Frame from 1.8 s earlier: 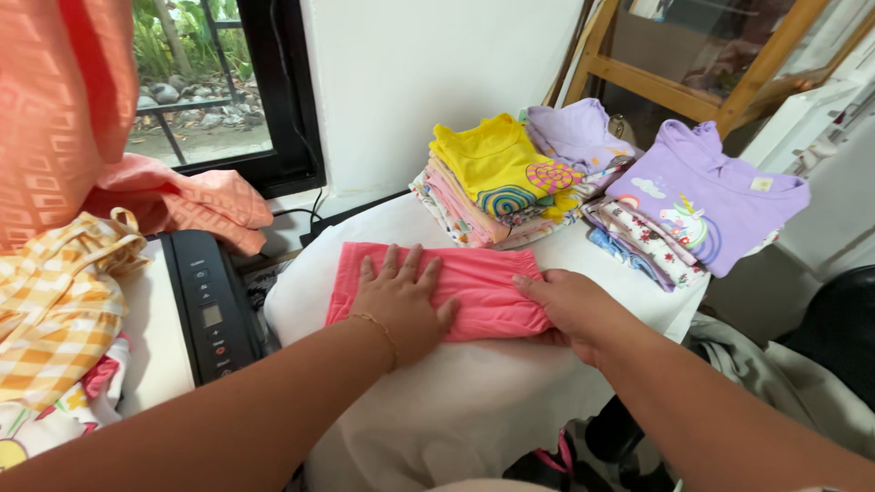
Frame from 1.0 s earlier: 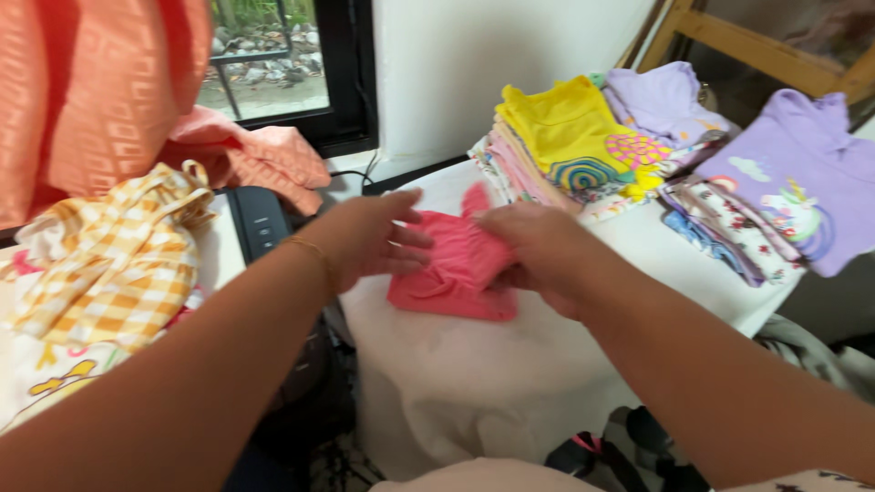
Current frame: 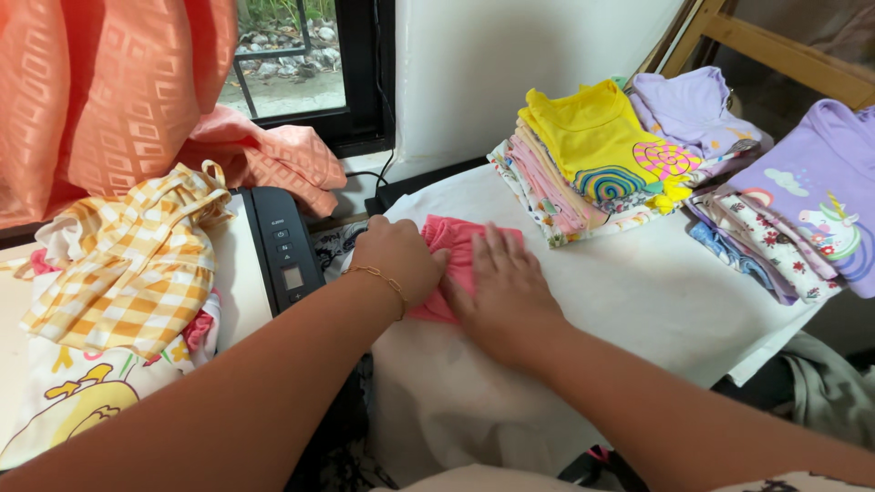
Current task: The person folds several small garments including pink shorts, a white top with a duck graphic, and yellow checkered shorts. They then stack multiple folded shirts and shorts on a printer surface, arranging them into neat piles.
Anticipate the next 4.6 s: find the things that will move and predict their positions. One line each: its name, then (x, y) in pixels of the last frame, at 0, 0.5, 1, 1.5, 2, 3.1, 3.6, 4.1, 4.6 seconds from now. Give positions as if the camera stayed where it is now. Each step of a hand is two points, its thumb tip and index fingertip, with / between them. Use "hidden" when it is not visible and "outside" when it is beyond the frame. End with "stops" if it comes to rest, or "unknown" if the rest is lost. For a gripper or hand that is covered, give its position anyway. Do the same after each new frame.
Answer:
pink shorts: (458, 267) (462, 271) (574, 204) (671, 182) (564, 272) (651, 299) (662, 293) (636, 293) (654, 313)
white duck top with pink trim: (103, 383) (103, 383) (103, 383) (103, 383) (103, 383) (103, 383) (103, 383) (103, 383) (47, 426)
left hand: (447, 256)/(408, 246) (450, 264)/(408, 260) (552, 173)/(539, 189) (577, 186)/(563, 117) (500, 244)/(490, 218) (615, 313)/(596, 264) (637, 295)/(626, 241) (426, 285)/(420, 264) (169, 408)/(145, 365)
right hand: (448, 283)/(485, 234) (495, 343)/(501, 289) (610, 221)/(549, 232) (682, 181)/(631, 156) (566, 247)/(554, 262) (679, 276)/(659, 271) (629, 273)/(630, 250) (608, 267)/(602, 252) (395, 303)/(415, 294)

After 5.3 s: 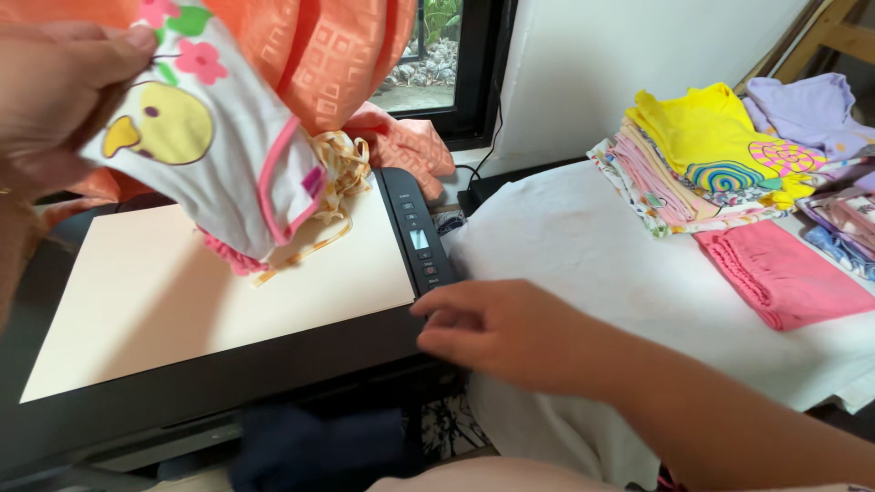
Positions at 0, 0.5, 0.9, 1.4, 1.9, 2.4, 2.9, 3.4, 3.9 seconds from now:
white duck top with pink trim: (212, 144) (486, 216) (568, 157) (627, 206) (644, 194) (640, 219) (664, 217) (750, 200) (580, 312)
left hand: (143, 27)/(171, 63) (471, 157)/(490, 152) (459, 125)/(492, 170) (599, 174)/(612, 152) (651, 163)/(656, 134) (689, 87)/(688, 125) (585, 77)/(600, 92) (522, 67)/(540, 77) (512, 214)/(490, 227)
right hand: (440, 345)/(428, 314) (528, 160)/(480, 162) (628, 142)/(579, 123) (693, 226)/(676, 206) (685, 219)/(704, 153) (682, 225)/(674, 174) (778, 224)/(773, 206) outside (678, 313)/(670, 297)

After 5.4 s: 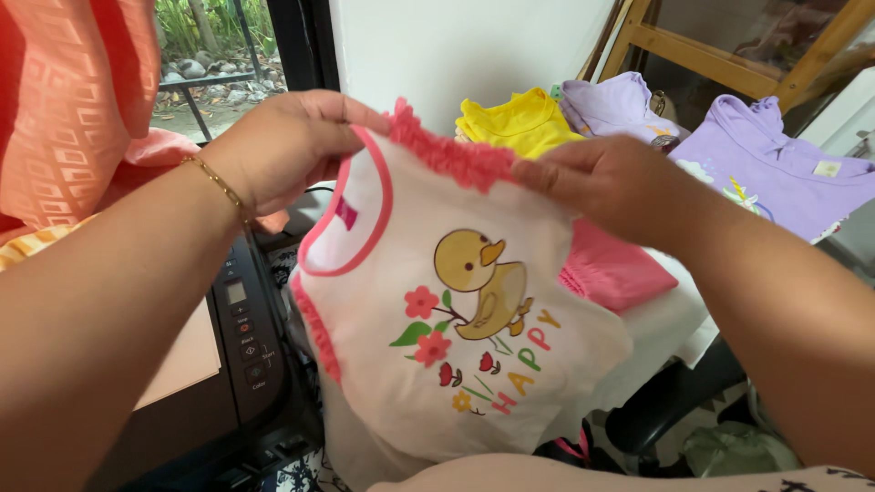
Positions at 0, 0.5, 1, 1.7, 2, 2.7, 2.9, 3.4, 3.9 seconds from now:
white duck top with pink trim: (458, 294) (442, 286) (429, 328) (429, 329) (441, 321) (441, 322) (439, 312) (441, 301) (439, 278)
left hand: (369, 131)/(394, 128) (354, 76)/(362, 64) (306, 212)/(325, 203) (414, 287)/(396, 272) (404, 238)/(390, 240) (405, 245)/(392, 248) (401, 219)/(396, 191) (405, 182)/(397, 183) (392, 126)/(384, 127)
right hand: (526, 185)/(521, 194) (525, 315)/(496, 278) (564, 328)/(549, 311) (558, 340)/(571, 331) (591, 327)/(591, 310) (548, 368)/(555, 362) (592, 305)/(589, 306) (641, 240)/(645, 253) (656, 192)/(639, 192)

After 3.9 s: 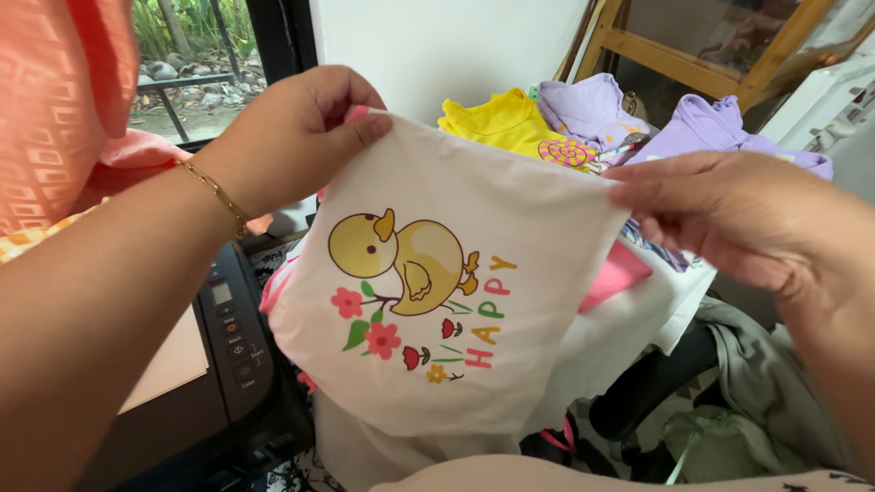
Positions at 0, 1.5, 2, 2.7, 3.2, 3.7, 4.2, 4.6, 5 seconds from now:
white duck top with pink trim: (431, 273) (449, 317) (442, 315) (464, 190) (481, 119) (438, 277) (427, 273) stops
left hand: (383, 127)/(374, 129) (318, 217)/(321, 219) (302, 208)/(310, 204) (267, 99)/(280, 101) (271, 40)/(261, 19) (272, 267)/(289, 257) (423, 303)/(428, 259) (378, 272)/(367, 230) (345, 264)/(304, 231)
right hand: (632, 186)/(616, 187) (582, 244)/(597, 226) (600, 265)/(581, 258) (641, 159)/(615, 148) (649, 147)/(669, 116) (572, 394)/(566, 372) (436, 317)/(430, 280) (465, 331)/(470, 282) (516, 327)/(518, 294)

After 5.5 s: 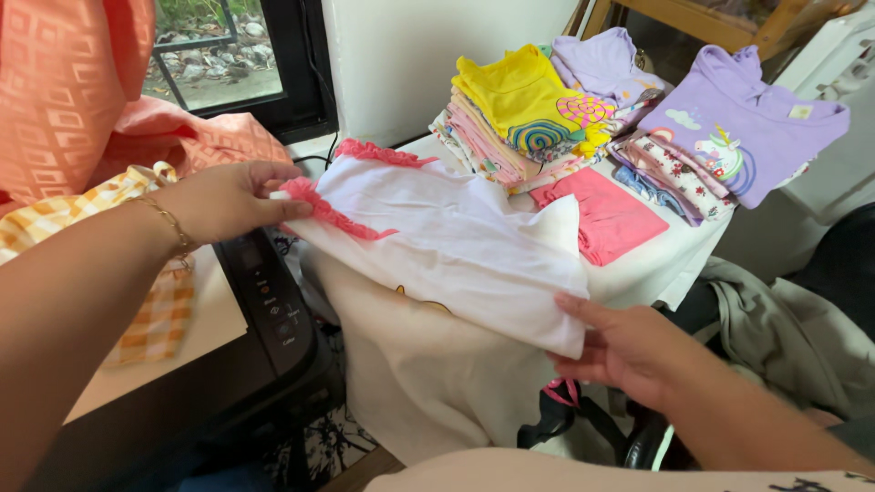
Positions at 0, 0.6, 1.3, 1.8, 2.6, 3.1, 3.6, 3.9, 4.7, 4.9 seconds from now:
white duck top with pink trim: (444, 246) (442, 229) (436, 250) (441, 244) (443, 267) (442, 271) (441, 264) (446, 262) (492, 255) (501, 258)
left hand: (309, 214)/(311, 187) (302, 226)/(303, 214) (352, 165)/(333, 140) (350, 162)/(347, 162) (309, 185)/(322, 175) (310, 176)/(321, 182) (333, 172)/(332, 170) (359, 199)/(366, 172) (400, 240)/(397, 199) (399, 227)/(410, 196)
right hand: (562, 299)/(551, 313) (568, 277)/(554, 269) (549, 189)/(586, 227) (595, 171)/(588, 187) (621, 261)/(591, 246) (598, 233)/(591, 228) (565, 269)/(589, 272) (567, 261)/(586, 275) (634, 212)/(633, 223) (642, 202)/(630, 207)

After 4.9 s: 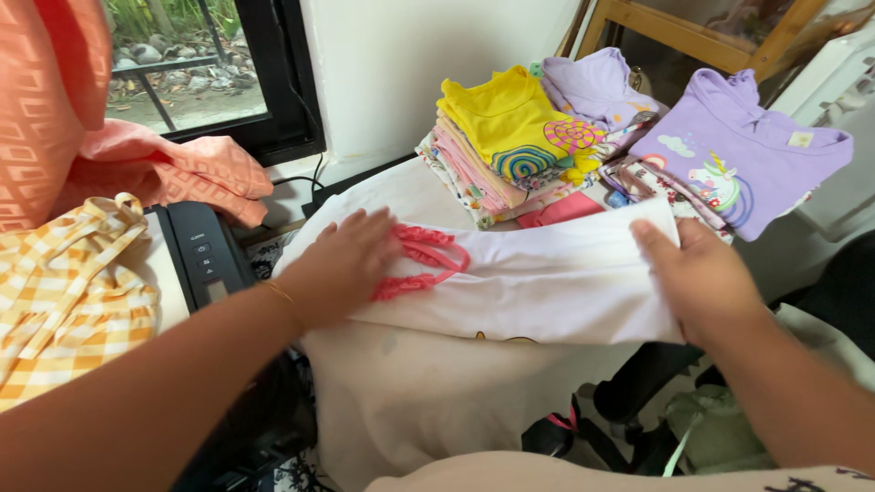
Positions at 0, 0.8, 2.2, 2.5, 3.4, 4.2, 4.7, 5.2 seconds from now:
white duck top with pink trim: (492, 283) (415, 269) (410, 272) (401, 270) (420, 266) (582, 251) (572, 252) (565, 261)
left hand: (386, 253)/(398, 220) (380, 228)/(382, 223) (373, 306)/(360, 219) (358, 324)/(379, 243) (351, 221)/(365, 230) (552, 305)/(521, 228) (562, 284)/(525, 234) (546, 275)/(516, 229)
right hand: (638, 223)/(626, 227) (437, 184)/(433, 195) (518, 302)/(472, 259) (470, 287)/(410, 256) (468, 204)/(447, 219) (627, 213)/(606, 195) (618, 212)/(595, 196) (618, 223)/(597, 206)

